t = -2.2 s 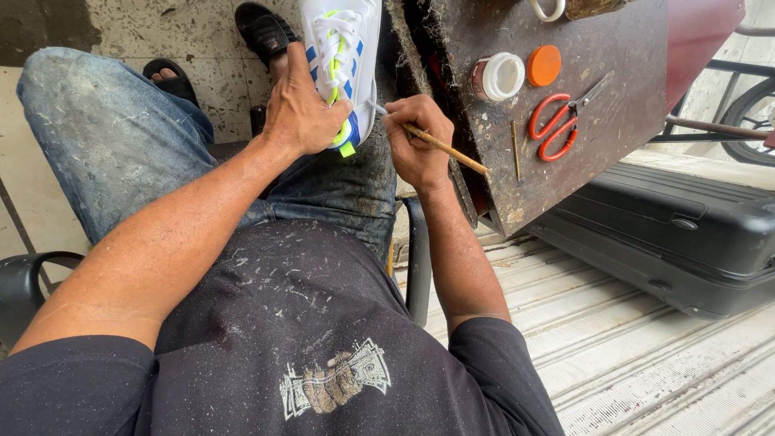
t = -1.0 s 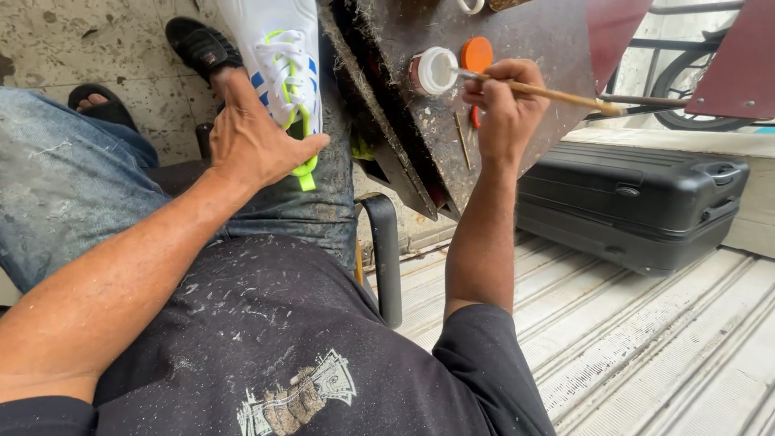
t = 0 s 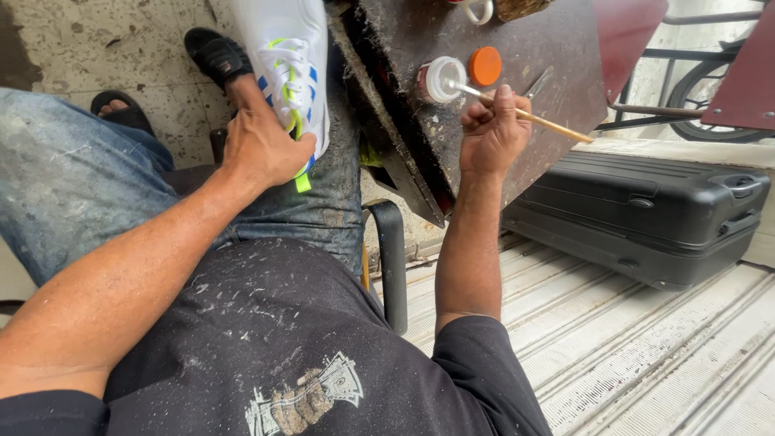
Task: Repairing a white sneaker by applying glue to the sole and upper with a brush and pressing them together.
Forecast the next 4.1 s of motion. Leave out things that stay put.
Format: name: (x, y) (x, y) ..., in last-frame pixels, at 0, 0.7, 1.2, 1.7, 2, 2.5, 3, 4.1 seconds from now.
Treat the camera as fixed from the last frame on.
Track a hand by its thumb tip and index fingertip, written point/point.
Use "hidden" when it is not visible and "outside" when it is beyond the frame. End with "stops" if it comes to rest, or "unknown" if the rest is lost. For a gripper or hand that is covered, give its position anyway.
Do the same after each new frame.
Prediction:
white sneaker with blue stripes: (287, 73) (300, 86) (302, 87) (302, 86) (299, 85) stops
wooden-handled brush: (518, 113) (404, 151) (388, 144) (381, 142) (380, 139) (375, 134) (373, 129) (352, 137)
right hand: (506, 90)/(502, 101) (353, 144)/(365, 146) (342, 136)/(344, 139) (337, 130)/(342, 139) (335, 130)/(341, 138) (332, 137)/(335, 145) (332, 132)/(334, 138) (323, 134)/(321, 138)

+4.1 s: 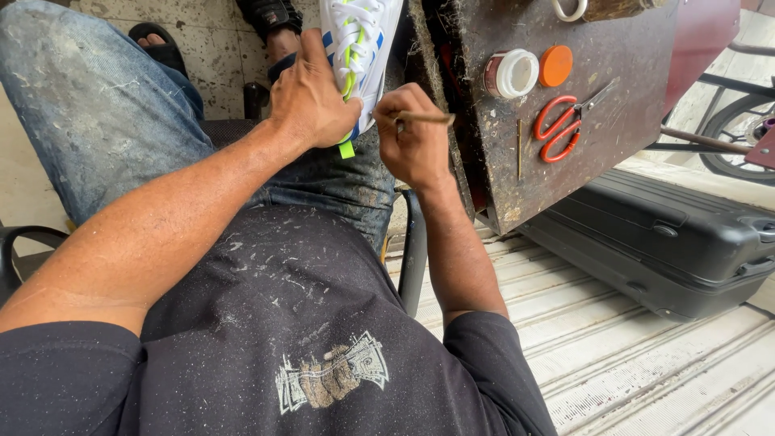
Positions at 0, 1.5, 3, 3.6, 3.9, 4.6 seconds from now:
white sneaker with blue stripes: (360, 46) (350, 47) (347, 50) (341, 48) stops
wooden-handled brush: (412, 117) (429, 135) (430, 106) (434, 103) (433, 119) (431, 92)
left hand: (358, 98)/(322, 52) (357, 96)/(315, 53) (360, 95)/(313, 53) (357, 95)/(308, 59) (356, 94)/(306, 58) (354, 93)/(298, 51)
right hand: (382, 109)/(380, 113) (395, 102)/(398, 113) (387, 106)/(396, 114) (391, 105)/(400, 112) (388, 110)/(395, 120) (384, 99)/(392, 104)

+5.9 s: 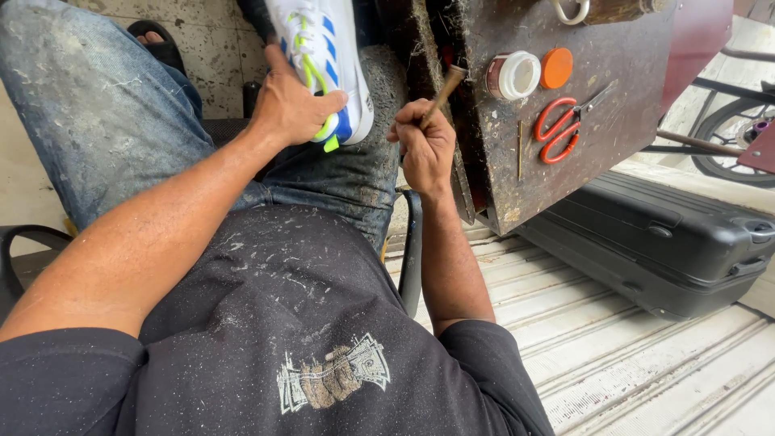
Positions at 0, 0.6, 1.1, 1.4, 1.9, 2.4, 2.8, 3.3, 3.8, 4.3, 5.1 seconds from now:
white sneaker with blue stripes: (317, 51) (321, 70) (320, 75) (320, 80) (311, 91) (309, 98) (310, 102) (309, 104) (303, 103) (295, 99) (278, 89)
wooden-handled brush: (432, 109) (397, 109) (403, 102) (402, 106) (390, 110) (388, 117) (377, 119) (367, 120) (371, 117) (363, 115) (361, 117)
left hand: (341, 98)/(297, 63) (338, 119)/(291, 80) (323, 122)/(313, 65) (326, 130)/(295, 74) (325, 129)/(283, 82) (314, 135)/(277, 90) (316, 141)/(280, 100) (311, 143)/(280, 108) (310, 141)/(278, 105) (303, 141)/(269, 102) (291, 128)/(290, 109)
right hand: (404, 125)/(401, 124) (376, 126)/(375, 121) (370, 135)/(367, 111) (364, 144)/(361, 121) (352, 154)/(360, 134) (359, 153)/(359, 144) (350, 152)/(362, 156) (346, 154)/(358, 161) (345, 151)/(356, 155) (343, 143)/(346, 154) (321, 180)/(331, 116)

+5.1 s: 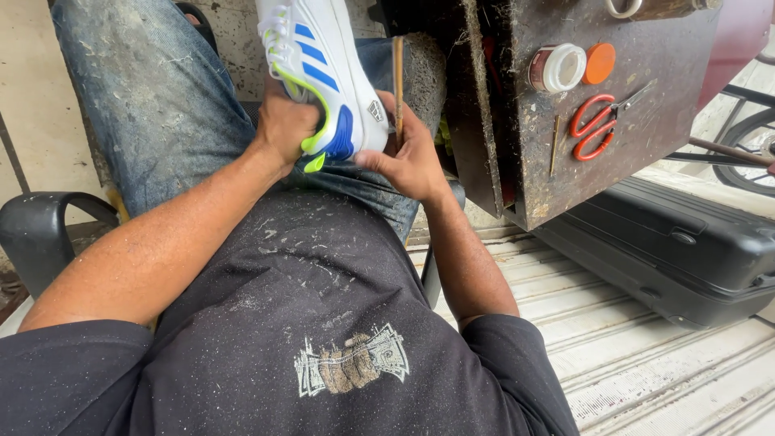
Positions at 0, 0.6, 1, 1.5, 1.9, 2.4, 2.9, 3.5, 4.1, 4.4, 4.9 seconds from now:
white sneaker with blue stripes: (317, 67) (341, 71) (362, 101) (372, 131) (391, 128) (385, 125) (365, 135) (359, 142) (350, 109) (359, 90) (375, 111)
wooden-handled brush: (398, 97) (422, 88) (441, 82) (436, 100) (462, 85) (449, 75) (424, 94) (462, 66) (470, 67) (512, 81) (616, 126)
left hand: (326, 108)/(326, 88) (327, 83)/(314, 100) (354, 194)/(353, 79) (371, 170)/(381, 116) (391, 165)/(377, 106) (382, 159)/(368, 92) (354, 172)/(366, 100) (384, 190)/(405, 56) (385, 90)/(362, 29) (389, 55)/(352, 3) (404, 100)/(380, 41)
right hand: (356, 158)/(367, 96) (360, 162)/(386, 85) (397, 156)/(400, 91) (405, 178)/(396, 104) (434, 159)/(417, 82) (420, 137)/(405, 80) (395, 151)/(389, 101) (433, 143)/(405, 84) (454, 77)/(423, 75) (490, 79)/(462, 83) (577, 108)/(577, 101)

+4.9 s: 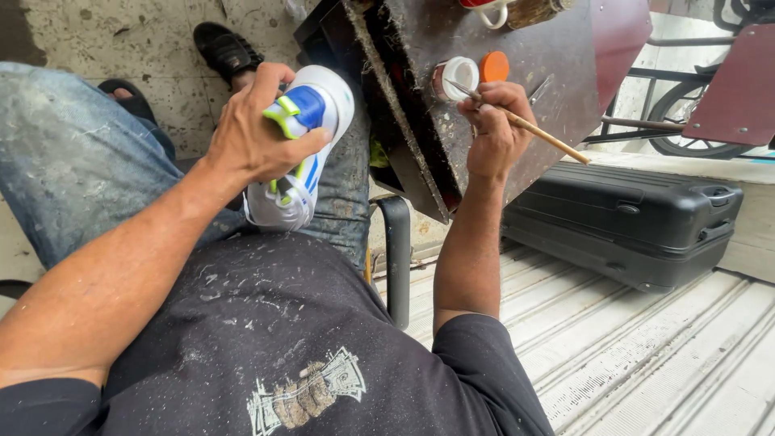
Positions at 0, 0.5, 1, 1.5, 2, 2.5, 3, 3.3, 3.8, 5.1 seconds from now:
white sneaker with blue stripes: (299, 148) (284, 133) (311, 143) (307, 145) (304, 142) stops
wooden-handled brush: (518, 121) (527, 96) (540, 99) (520, 118) (439, 137) (415, 139) (409, 143) (405, 142) (402, 137) (401, 84)
left hand: (323, 132)/(291, 85) (293, 107)/(247, 55) (327, 118)/(288, 73) (327, 121)/(289, 76) (323, 120)/(287, 75) (322, 123)/(285, 76) (322, 121)/(285, 74) (322, 121)/(282, 75) (320, 120)/(282, 75) (319, 121)/(279, 81)
right hand: (483, 112)/(480, 106) (487, 84)/(490, 82) (509, 86)/(519, 86) (517, 98)/(513, 103) (402, 133)/(416, 130) (372, 122)/(382, 126) (369, 118)/(376, 130) (368, 116)/(373, 130) (366, 110)/(370, 124) (346, 79)/(360, 88)

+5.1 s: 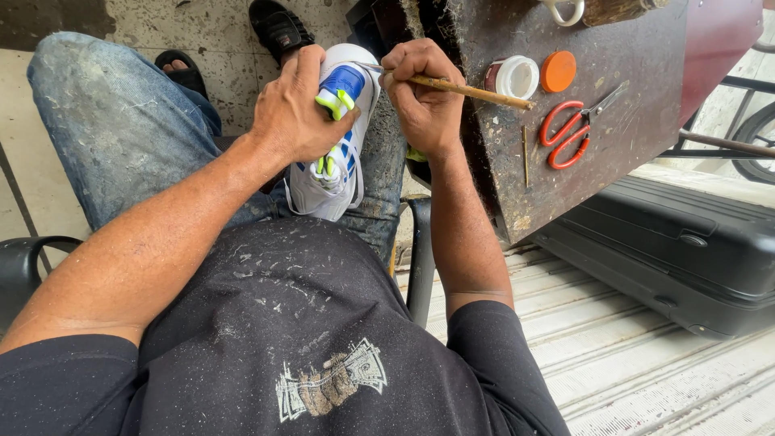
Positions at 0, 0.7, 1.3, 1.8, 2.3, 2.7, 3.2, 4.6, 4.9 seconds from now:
white sneaker with blue stripes: (334, 133) (333, 136) (333, 139) (335, 139) (341, 139) (339, 136) (342, 135) (349, 143) (349, 142)
wooden-handled brush: (446, 85) (487, 121) (617, 141) (584, 110) (602, 121) (597, 141) (589, 150) (481, 139) (467, 130)
left hand: (357, 113)/(321, 68) (350, 118)/(324, 71) (359, 134)/(313, 70) (350, 135)/(317, 58) (355, 129)/(331, 55) (362, 131)/(343, 47) (353, 21)/(355, 96) (382, 114)/(363, 67) (386, 115)/(364, 68)
right hand: (388, 74)/(401, 85) (425, 116)/(430, 123) (575, 121)/(575, 113) (540, 89)/(539, 88) (571, 100)/(581, 101) (587, 115)/(583, 117) (579, 130)/(562, 128) (442, 120)/(452, 120) (430, 111)/(438, 114)

